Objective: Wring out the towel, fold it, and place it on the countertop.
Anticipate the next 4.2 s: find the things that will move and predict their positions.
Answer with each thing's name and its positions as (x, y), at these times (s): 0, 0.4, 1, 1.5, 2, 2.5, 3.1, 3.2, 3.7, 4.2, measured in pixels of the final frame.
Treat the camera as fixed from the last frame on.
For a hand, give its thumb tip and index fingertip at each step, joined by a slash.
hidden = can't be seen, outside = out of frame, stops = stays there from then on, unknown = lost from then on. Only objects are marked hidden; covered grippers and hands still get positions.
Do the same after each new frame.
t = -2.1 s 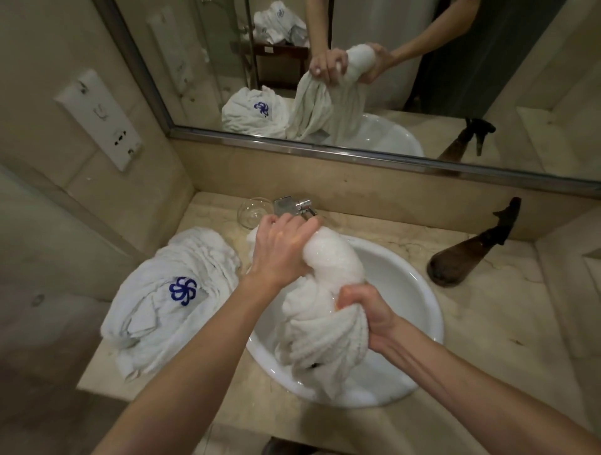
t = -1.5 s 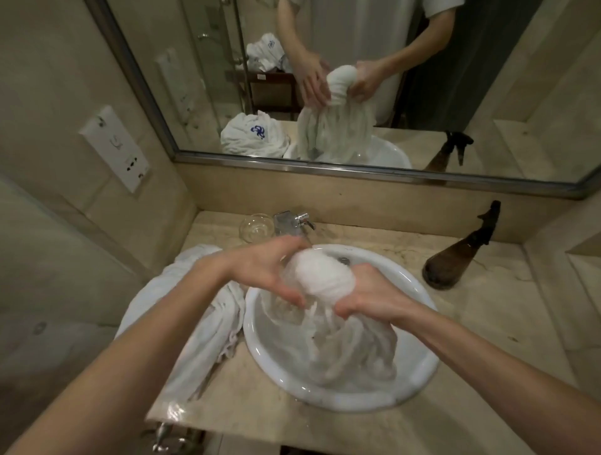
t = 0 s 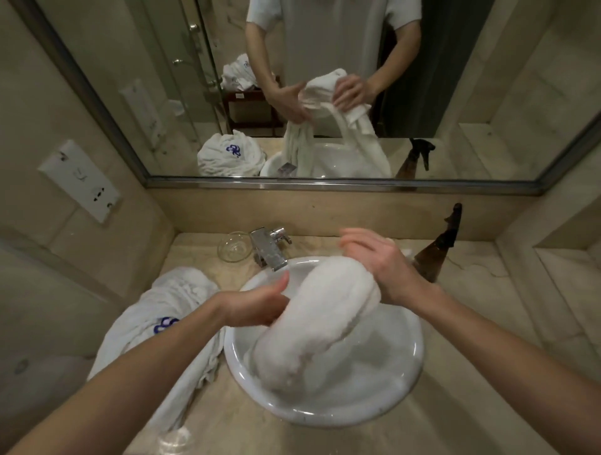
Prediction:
plain white wet towel: (317, 314) (329, 316) (331, 313) (334, 313) (338, 306) (326, 303) (323, 294) (325, 290) (312, 295) (280, 286)
left hand: (303, 288)/(300, 319) (301, 322)/(322, 323) (316, 359)/(296, 294) (311, 308)/(296, 268) (321, 288)/(309, 267) (300, 279)/(296, 265) (320, 314)/(341, 250) (325, 316)/(347, 275) (300, 308)/(307, 285) (267, 296)/(298, 304)
right hand: (344, 266)/(346, 257) (351, 253)/(351, 252) (359, 321)/(355, 306) (350, 328)/(328, 316) (342, 317)/(332, 308) (334, 313)/(330, 308) (347, 310)/(319, 288) (347, 307)/(324, 284) (348, 336)/(339, 263) (339, 268)/(332, 214)

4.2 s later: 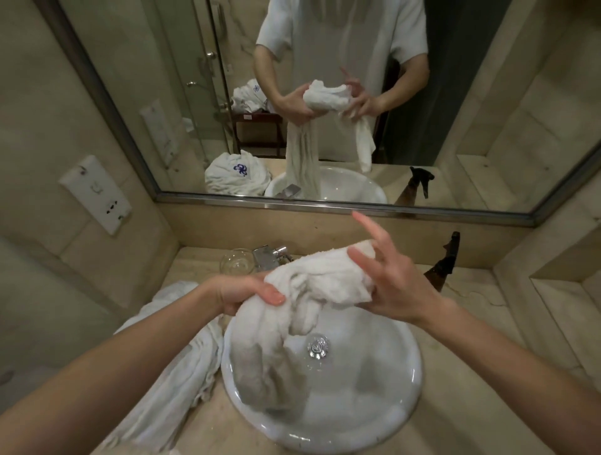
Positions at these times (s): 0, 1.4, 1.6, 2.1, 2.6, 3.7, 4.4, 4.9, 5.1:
plain white wet towel: (286, 305) (309, 290) (306, 300) (304, 303) (295, 277) (307, 306) (294, 316) (286, 318) (292, 323)
left hand: (276, 315)/(302, 324) (309, 290)/(313, 245) (317, 280)/(308, 240) (321, 290)/(306, 243) (297, 290)/(294, 254) (330, 327)/(337, 277) (309, 317)/(306, 296) (314, 310)/(313, 293) (331, 325)/(317, 279)
right hand: (342, 290)/(338, 239) (335, 308)/(326, 298) (325, 294)/(318, 279) (320, 301)/(317, 292) (351, 318)/(321, 264) (319, 263)/(335, 245) (345, 334)/(329, 242) (336, 288)/(328, 263) (339, 304)/(346, 286)

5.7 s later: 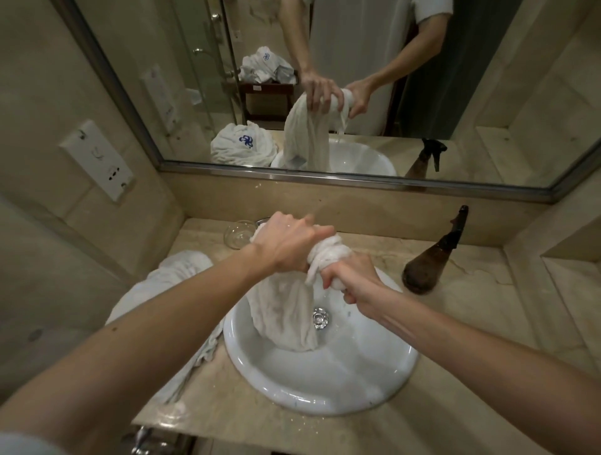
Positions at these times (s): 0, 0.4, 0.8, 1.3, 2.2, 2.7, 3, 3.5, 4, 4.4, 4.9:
plain white wet towel: (289, 289) (289, 283) (282, 280) (289, 289) (314, 246) (322, 263) (330, 254) (301, 247) (305, 257) (270, 251) (301, 245)
left hand: (321, 268)/(328, 231) (323, 265)/(320, 220) (315, 270)/(319, 218) (327, 276)/(301, 208) (322, 247)/(326, 199) (327, 243)/(330, 212) (334, 247)/(332, 195) (310, 305)/(302, 267) (306, 268)/(308, 224) (287, 230)/(299, 195) (264, 315)/(290, 272)
right hand: (328, 288)/(327, 270) (319, 271)/(325, 261) (303, 293)/(300, 195) (318, 263)/(328, 221) (334, 276)/(328, 266) (328, 281)/(325, 271) (335, 288)/(325, 270) (362, 272)/(338, 235) (330, 306)/(347, 219) (289, 232)/(301, 136) (322, 183)/(334, 157)

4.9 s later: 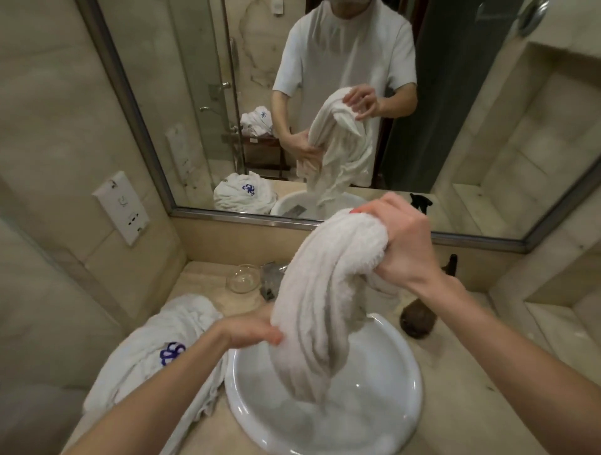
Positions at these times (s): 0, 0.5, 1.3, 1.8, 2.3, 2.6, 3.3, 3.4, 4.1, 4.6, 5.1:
plain white wet towel: (321, 291) (324, 296) (305, 308) (326, 320) (318, 309) (338, 276) (336, 328) (341, 328) (324, 338) (316, 322) (316, 322)
left hand: (288, 358)/(304, 316) (313, 293)/(324, 252) (290, 295)/(283, 296) (272, 303)/(310, 298) (277, 364)/(299, 335) (269, 305)/(279, 220) (305, 257)/(304, 213) (315, 260)/(304, 222) (291, 258)/(294, 257) (287, 291)/(275, 262) (348, 409)/(327, 331)
right hand: (342, 236)/(351, 215) (349, 347)/(346, 242) (323, 273)/(321, 234) (352, 243)/(348, 215) (366, 230)/(358, 214) (354, 285)/(350, 264) (354, 348)/(344, 338) (354, 346)/(331, 340) unknown

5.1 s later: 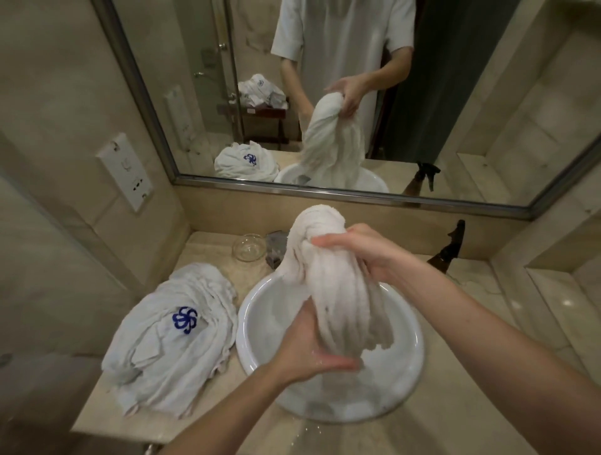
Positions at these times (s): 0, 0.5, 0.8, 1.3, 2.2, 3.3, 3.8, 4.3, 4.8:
plain white wet towel: (331, 281) (340, 281) (323, 265) (343, 255) (411, 284) (486, 362) (490, 362) (482, 358) (476, 360)
left hand: (362, 360)/(341, 290) (322, 262)/(320, 232) (329, 200)/(319, 190) (301, 173)/(337, 176) (373, 276)/(371, 246) (461, 356)/(457, 315) (489, 342)/(481, 317) (478, 348)/(469, 321) (478, 347)/(451, 307)
right hand: (309, 250)/(322, 252) (372, 211)/(376, 247) (345, 291)/(383, 270) (373, 254)/(364, 242) (486, 255)/(452, 242) (504, 356)/(515, 343) (495, 350)/(489, 327) (480, 351)/(481, 329) (478, 349)/(483, 327)

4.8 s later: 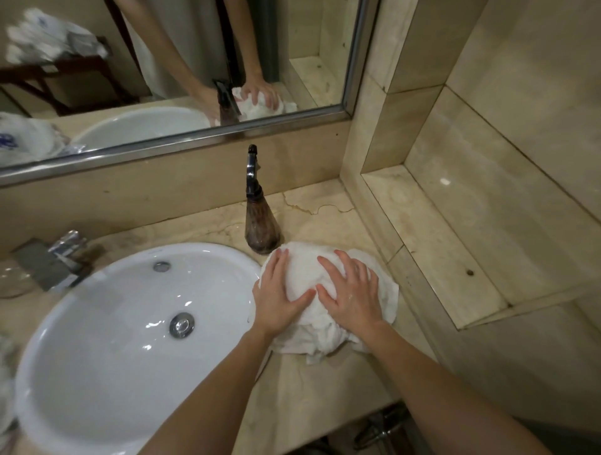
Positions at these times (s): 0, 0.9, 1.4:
plain white wet towel: (319, 300) (315, 302) (308, 307)
left hand: (314, 287)/(286, 251) (295, 287)/(262, 273) (283, 285)/(263, 255)
right hand: (319, 286)/(323, 258) (312, 281)/(335, 246) (311, 270)/(317, 242)

